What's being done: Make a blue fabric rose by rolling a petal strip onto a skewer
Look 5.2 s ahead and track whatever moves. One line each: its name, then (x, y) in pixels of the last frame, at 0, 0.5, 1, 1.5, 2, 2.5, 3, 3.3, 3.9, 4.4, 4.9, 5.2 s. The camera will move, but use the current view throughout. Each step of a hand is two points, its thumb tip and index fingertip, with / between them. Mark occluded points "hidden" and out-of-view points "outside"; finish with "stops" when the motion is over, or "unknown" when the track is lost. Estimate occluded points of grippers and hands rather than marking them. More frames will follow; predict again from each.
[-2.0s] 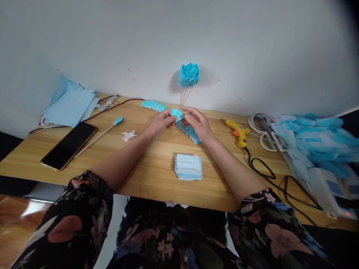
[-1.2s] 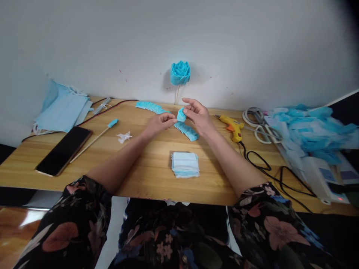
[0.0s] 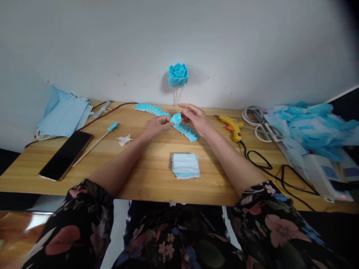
yellow hot glue gun: (233, 126) (233, 126) (233, 126) (233, 126) (233, 126) (233, 126) (232, 126) (231, 124) (257, 124) (228, 144) (219, 148) (218, 146)
right hand: (180, 111)/(177, 107) (178, 124)/(172, 113) (177, 125)/(170, 116) (179, 115)/(177, 111) (180, 114)/(178, 109) (200, 119)/(196, 114) (239, 130)/(240, 130) (232, 132)/(236, 131) (240, 139)/(240, 131) (218, 154)/(218, 149) (214, 151)/(212, 156) (213, 149)/(212, 157)

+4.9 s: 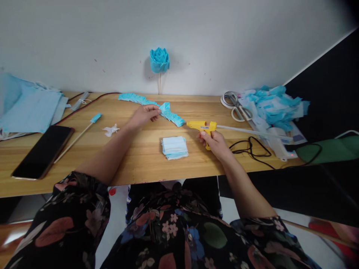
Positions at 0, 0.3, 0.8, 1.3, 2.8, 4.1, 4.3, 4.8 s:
folded blue fabric petal: (165, 108) (165, 108) (165, 107) (165, 108) (179, 114) (177, 112) (177, 114) (181, 113)
yellow hot glue gun: (203, 128) (202, 127) (201, 127) (202, 127) (200, 126) (212, 115) stops
left hand: (163, 111)/(159, 113) (164, 111)/(159, 113) (163, 111)/(159, 114) (163, 111)/(159, 113) (176, 114)/(171, 117) (175, 115)/(171, 118) (176, 116)/(171, 119) (174, 118)/(174, 118)
right hand: (199, 131)/(198, 137) (198, 130)/(198, 138) (198, 131)/(198, 139) (199, 132)/(201, 139) (197, 131)/(198, 135) (215, 108)/(218, 114) (197, 109)/(194, 110) (186, 111)/(187, 113)

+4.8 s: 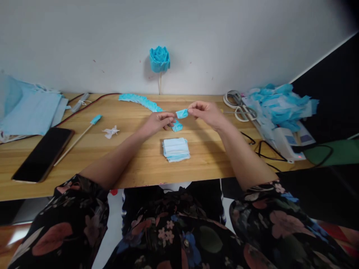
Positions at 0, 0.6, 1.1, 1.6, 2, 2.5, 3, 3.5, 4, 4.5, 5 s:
folded blue fabric petal: (182, 114) (183, 133) (181, 131) (185, 127) (181, 130) (181, 130) (180, 131) (180, 130) (175, 129) stops
left hand: (175, 119)/(175, 119) (173, 120)/(176, 119) (172, 120)/(176, 120) (173, 119)/(177, 119) (174, 119)/(176, 120) (174, 120)/(176, 120) (172, 123)/(177, 122) (170, 127)/(179, 130) (170, 120)/(175, 123) (167, 122)/(174, 123) (168, 123)/(176, 126)
right hand: (187, 112)/(189, 114) (185, 130)/(186, 133) (185, 127)/(184, 128) (187, 123)/(189, 126) (183, 127)/(185, 129) (185, 127)/(184, 128) (185, 127)/(184, 129) (186, 127)/(184, 129) (186, 127)/(185, 129) (182, 126)/(181, 127) (182, 125)/(179, 127)

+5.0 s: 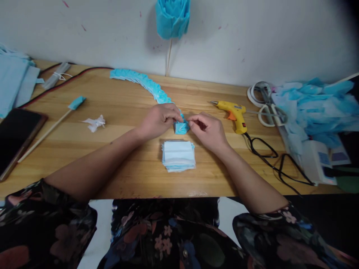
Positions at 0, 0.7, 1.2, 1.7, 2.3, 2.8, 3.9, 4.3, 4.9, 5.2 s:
left hand: (172, 118)/(181, 124) (168, 113)/(178, 122) (169, 121)/(177, 129) (167, 122)/(175, 130) (168, 121)/(177, 128) (168, 121)/(178, 127) (168, 121)/(176, 127) (167, 121)/(177, 127) (168, 118)/(176, 123) (165, 120)/(176, 122)
right hand: (190, 123)/(186, 124) (190, 126)/(180, 127) (196, 123)/(185, 124) (193, 124)/(183, 125) (197, 124)/(186, 124) (195, 128)/(183, 129) (201, 123)/(189, 124) (191, 125)/(190, 126) stops

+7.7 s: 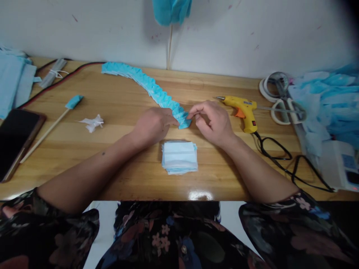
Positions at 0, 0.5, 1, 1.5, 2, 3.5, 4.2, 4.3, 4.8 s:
right hand: (196, 116)/(188, 117) (192, 122)/(184, 125) (200, 113)/(197, 113) (197, 116)/(192, 119) (194, 120)/(187, 123) (182, 118)/(183, 123) stops

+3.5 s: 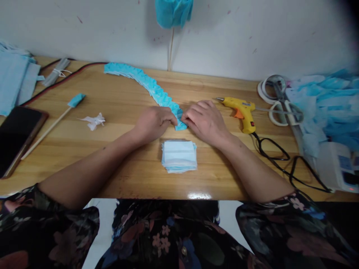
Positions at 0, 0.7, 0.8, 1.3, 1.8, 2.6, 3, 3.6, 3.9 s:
left hand: (167, 119)/(175, 127) (168, 119)/(176, 125) (168, 119)/(177, 125) (168, 117)/(176, 122) (176, 120)/(175, 125) (174, 119)/(172, 124) (175, 121)/(174, 126) (168, 121)/(176, 126) (167, 121)/(171, 128)
right hand: (182, 117)/(184, 123) (182, 119)/(180, 122) (181, 119)/(181, 123) (182, 119)/(182, 122) (194, 121)/(184, 127) (190, 121)/(180, 127) stops

